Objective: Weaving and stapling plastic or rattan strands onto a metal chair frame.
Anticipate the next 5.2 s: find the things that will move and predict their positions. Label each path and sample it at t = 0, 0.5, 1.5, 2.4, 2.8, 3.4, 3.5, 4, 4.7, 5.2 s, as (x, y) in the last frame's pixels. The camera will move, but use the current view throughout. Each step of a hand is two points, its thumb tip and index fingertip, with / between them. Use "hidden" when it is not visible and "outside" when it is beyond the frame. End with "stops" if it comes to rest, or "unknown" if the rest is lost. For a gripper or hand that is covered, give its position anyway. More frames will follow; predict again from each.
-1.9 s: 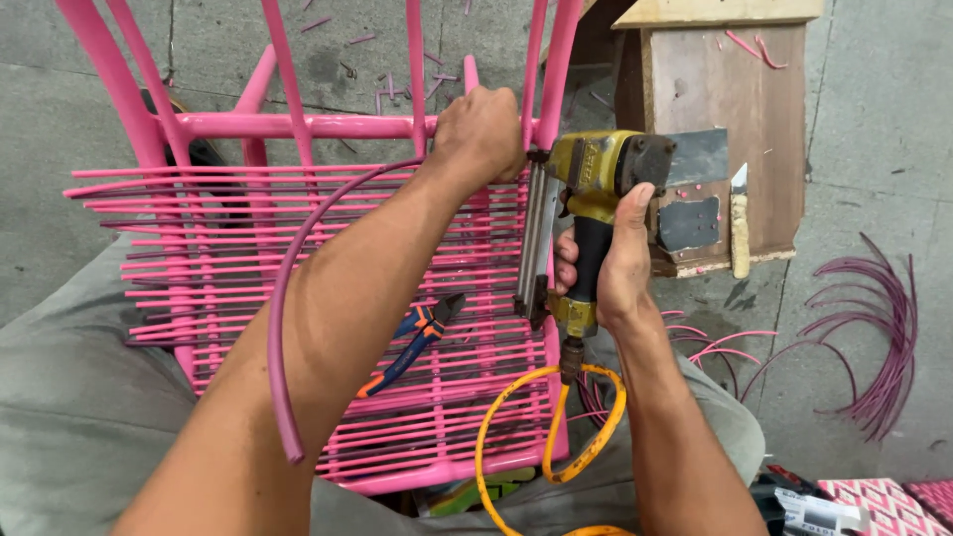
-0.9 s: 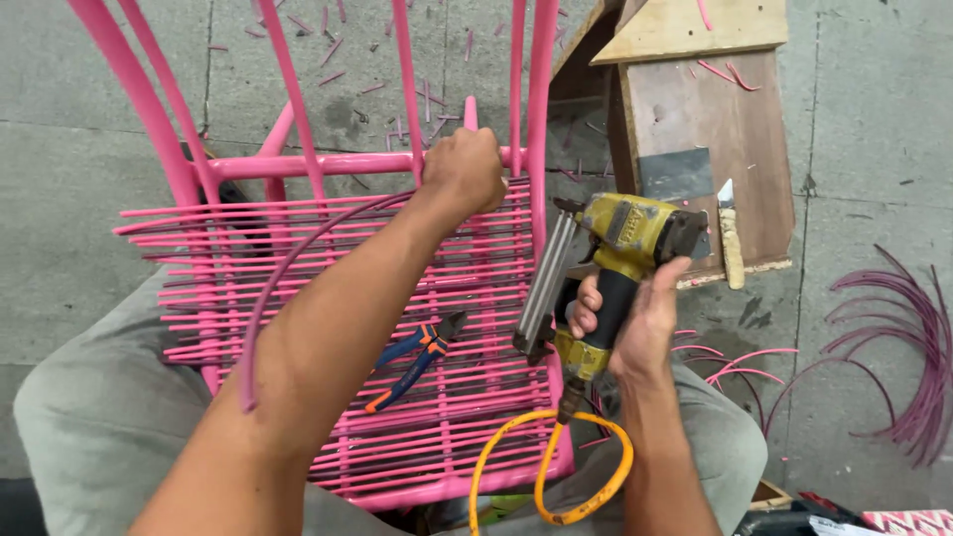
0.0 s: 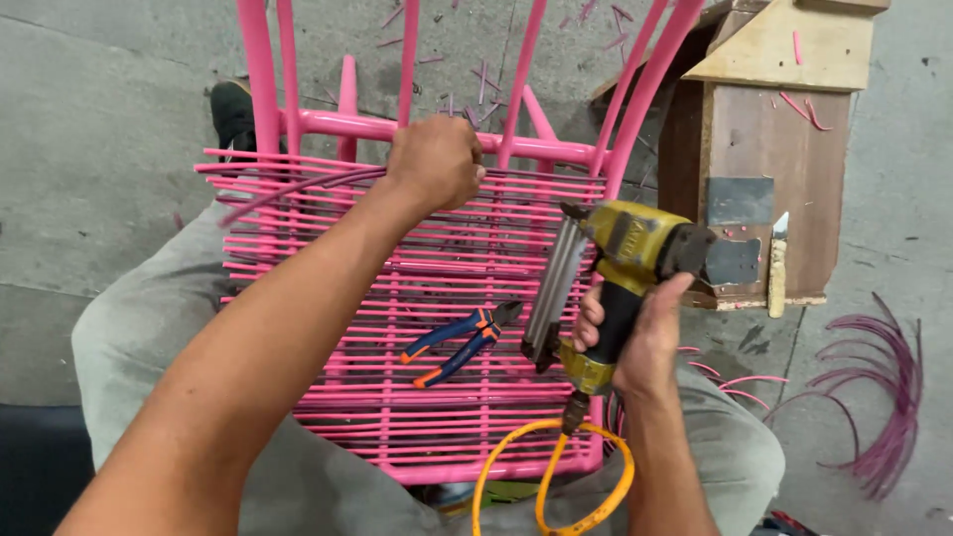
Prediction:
yellow pneumatic staple gun: (622, 274) (563, 226) (575, 219) (561, 213) (559, 208) (558, 200) (560, 215) (566, 261) (521, 227) (481, 172)
pink metal chair: (424, 275) (425, 276) (435, 270) (447, 271) (446, 269) (446, 270) (443, 268) (450, 263) (422, 249) (411, 247)
purple plastic strand: (305, 185) (336, 184) (356, 172) (369, 163) (369, 161) (364, 152) (367, 158) (362, 157) (296, 150) (315, 132)
left hand: (479, 174)/(476, 165) (474, 162)/(478, 154) (486, 156)/(489, 148) (488, 152)/(490, 142) (487, 147)/(489, 139) (489, 137)/(494, 129) (484, 143)/(490, 137) (471, 142)/(473, 138) (385, 120)/(386, 124) (396, 104)/(401, 112)
right hand: (695, 280)/(598, 280) (617, 216)/(548, 250) (540, 236)/(557, 234) (539, 241)/(538, 227) (537, 240)/(532, 220) (539, 235)/(535, 217) (543, 246)/(543, 238) (553, 292)/(556, 295) (495, 251)/(500, 199) (458, 209)/(466, 189)

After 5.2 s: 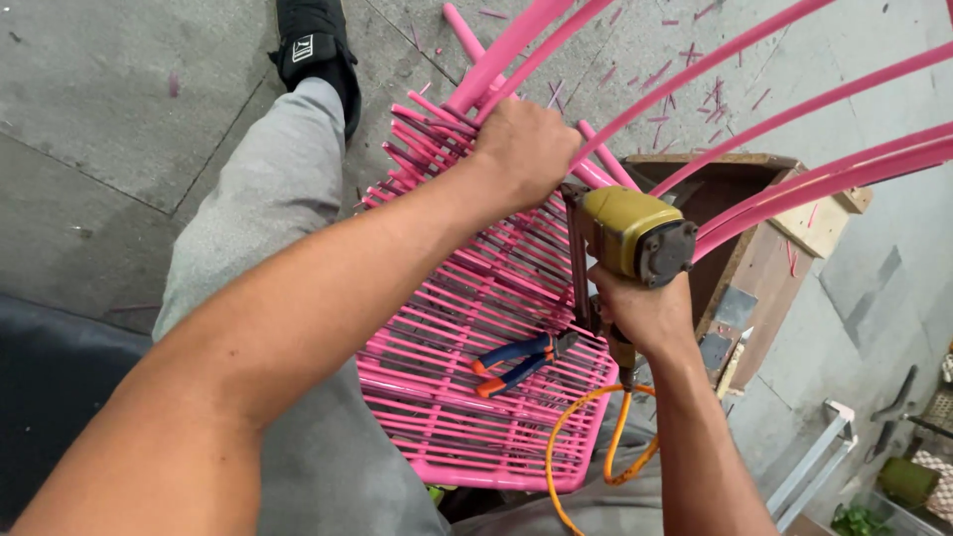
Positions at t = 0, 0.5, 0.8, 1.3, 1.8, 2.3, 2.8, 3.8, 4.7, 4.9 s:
yellow pneumatic staple gun: (628, 250) (634, 246) (634, 245) (628, 244) (612, 242) (649, 337) (634, 309) (595, 196) (581, 193) (576, 192)
purple plastic strand: (454, 131) (461, 128) (463, 127) (463, 125) (463, 127) (389, 94) (357, 56) (411, 54) stops
left hand: (555, 152)/(549, 158) (551, 156)/(553, 156) (550, 159)/(553, 156) (550, 155)/(553, 155) (564, 148)/(557, 151) (502, 124)/(493, 122) (470, 89)/(471, 77) (501, 117)/(501, 67) stops
right hand: (591, 270)/(601, 255) (595, 267)/(595, 248) (597, 265)/(599, 244) (591, 261)/(601, 241) (581, 238)/(589, 210) (625, 358)/(635, 331) (595, 327)/(601, 296) (536, 227)/(546, 208) (515, 213)/(523, 170) (509, 204)/(521, 164)

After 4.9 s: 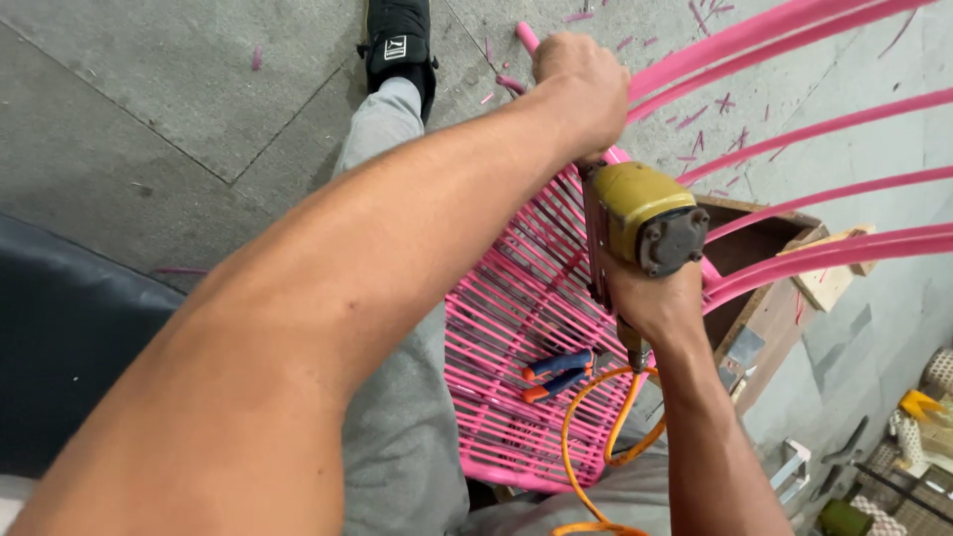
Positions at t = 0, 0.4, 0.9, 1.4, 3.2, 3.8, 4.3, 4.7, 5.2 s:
yellow pneumatic staple gun: (640, 232) (620, 231) (572, 440) (579, 478) (607, 466) stops
pink metal chair: (539, 286) (556, 295) (618, 311) stops
purple plastic strand: (512, 83) (497, 85) (418, 65) (328, 321) hidden (326, 132) (343, 171) outside outside
pink plastic strand: hidden hidden hidden hidden (527, 410) (623, 441) outside outside outside
left hand: (580, 152)/(590, 106) (583, 139)/(590, 103) (527, 145)/(518, 105) (361, 329)/(332, 316) unknown
right hand: (596, 239)/(612, 204) (596, 266)/(605, 226) (571, 511)/(599, 435) outside (509, 416)/(509, 415) (598, 467)/(598, 463) outside outside outside

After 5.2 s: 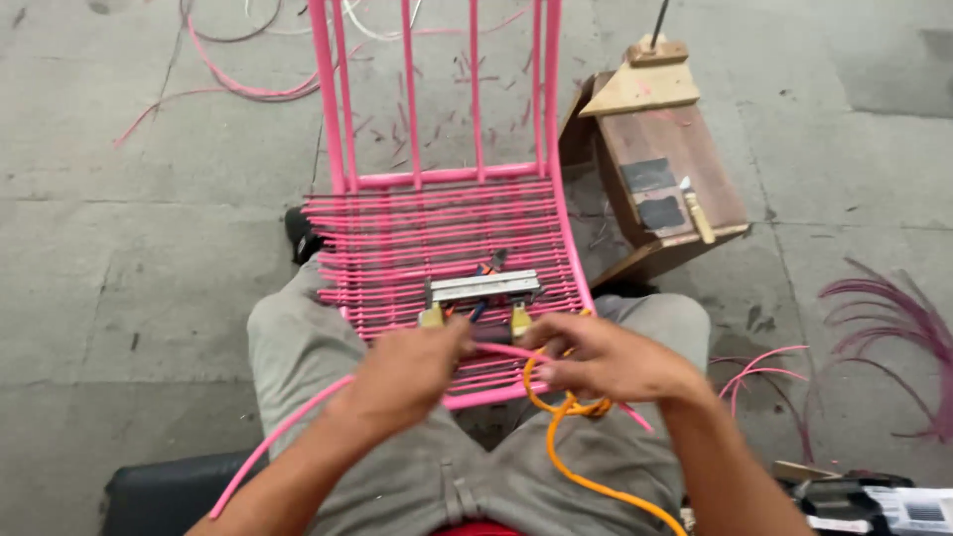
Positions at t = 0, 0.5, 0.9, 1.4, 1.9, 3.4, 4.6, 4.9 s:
yellow pneumatic staple gun: (476, 305) (476, 305) (476, 305) (476, 305) (476, 305) (476, 305) (476, 339) (532, 320)
pink metal chair: (447, 238) (447, 238) (447, 238) (447, 238) (447, 238) (459, 251) (449, 273) (440, 281)
purple plastic strand: (473, 273) (454, 281) (387, 352) hidden hidden hidden hidden hidden
pink plastic strand: (340, 384) (324, 367) (358, 248) (385, 403) (372, 413) (441, 254) (441, 253) (449, 249)
left hand: (469, 356)/(471, 339) (448, 295)/(444, 289) (515, 314)/(518, 295) (535, 313)/(526, 306) (500, 298)/(508, 286) (542, 174)/(534, 178) (534, 194)/(531, 195) (526, 198)/(524, 198)
right hand: (544, 374)/(523, 357) (599, 324)/(590, 308) (558, 293)/(550, 282) (576, 302)/(569, 274) (614, 271)/(613, 264) (596, 194)/(591, 193) (468, 351)/(455, 333) (543, 334)/(531, 304)

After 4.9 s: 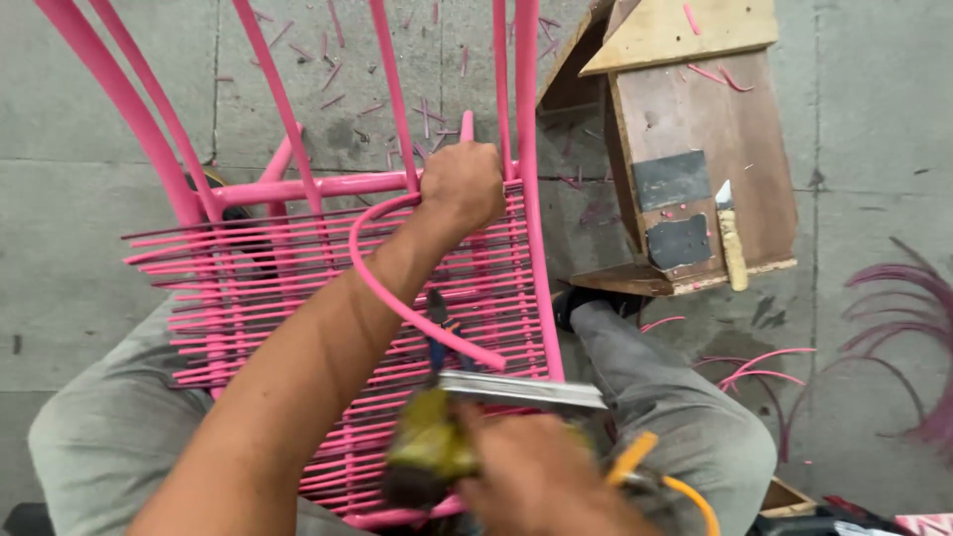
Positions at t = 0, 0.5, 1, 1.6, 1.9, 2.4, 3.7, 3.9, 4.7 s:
yellow pneumatic staple gun: (469, 432) (579, 257) (562, 224) (555, 219) (559, 218) (563, 216) (528, 319) (462, 301) (417, 234)
pink plastic strand: (365, 272) (400, 257) (407, 244) (427, 231) (424, 229) (425, 229) (263, 231) (272, 233) (310, 206)
left hand: (485, 186)/(484, 181) (487, 182)/(487, 180) (492, 184)/(491, 181) (491, 184)/(493, 180) (492, 183)/(493, 179) (488, 185)/(490, 179) (400, 194)/(395, 191) (394, 190)/(395, 187) (405, 173)/(406, 174)
right hand: (477, 481)/(471, 400) (554, 264)/(567, 274) (546, 248)/(552, 243) (541, 243)/(536, 230) (544, 242)/(539, 235) (547, 243)/(545, 248) (518, 330)/(529, 337) (458, 307)/(465, 303) (421, 249)/(425, 254)

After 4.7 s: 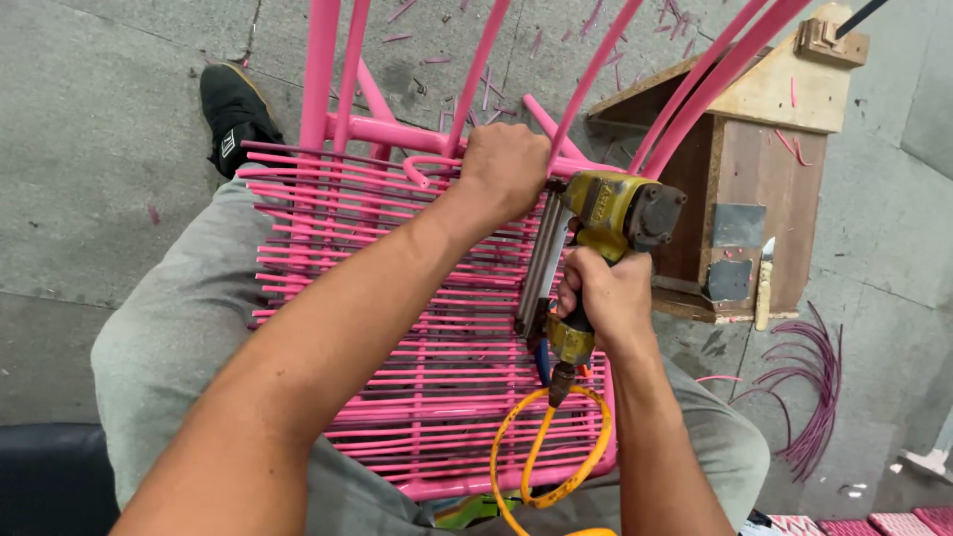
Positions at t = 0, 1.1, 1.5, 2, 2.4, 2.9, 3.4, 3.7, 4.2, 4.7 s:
yellow pneumatic staple gun: (602, 241) (605, 237) (615, 272) (618, 297) (627, 301) (613, 253) (602, 234) stops
pink metal chair: (444, 268) (451, 267) (452, 262) (466, 269) (453, 277) (444, 266) stops
pink plastic strand: (412, 164) (419, 165) (371, 175) (362, 167) (370, 183) (387, 164) (406, 164) stops
left hand: (532, 165)/(528, 166) (535, 168)/(534, 165) (504, 157)/(501, 157) (465, 163)/(466, 158) (507, 176)/(507, 172) (518, 174)/(519, 170) (527, 161)/(523, 164) stops
right hand: (570, 251)/(570, 256) (572, 244)/(572, 239) (583, 278)/(588, 296) (585, 306)/(591, 322) (595, 309)/(602, 317) (581, 263)/(586, 264) (569, 244)/(573, 251) (572, 243)/(573, 248) (571, 243)/(569, 234) (571, 244)/(569, 229)

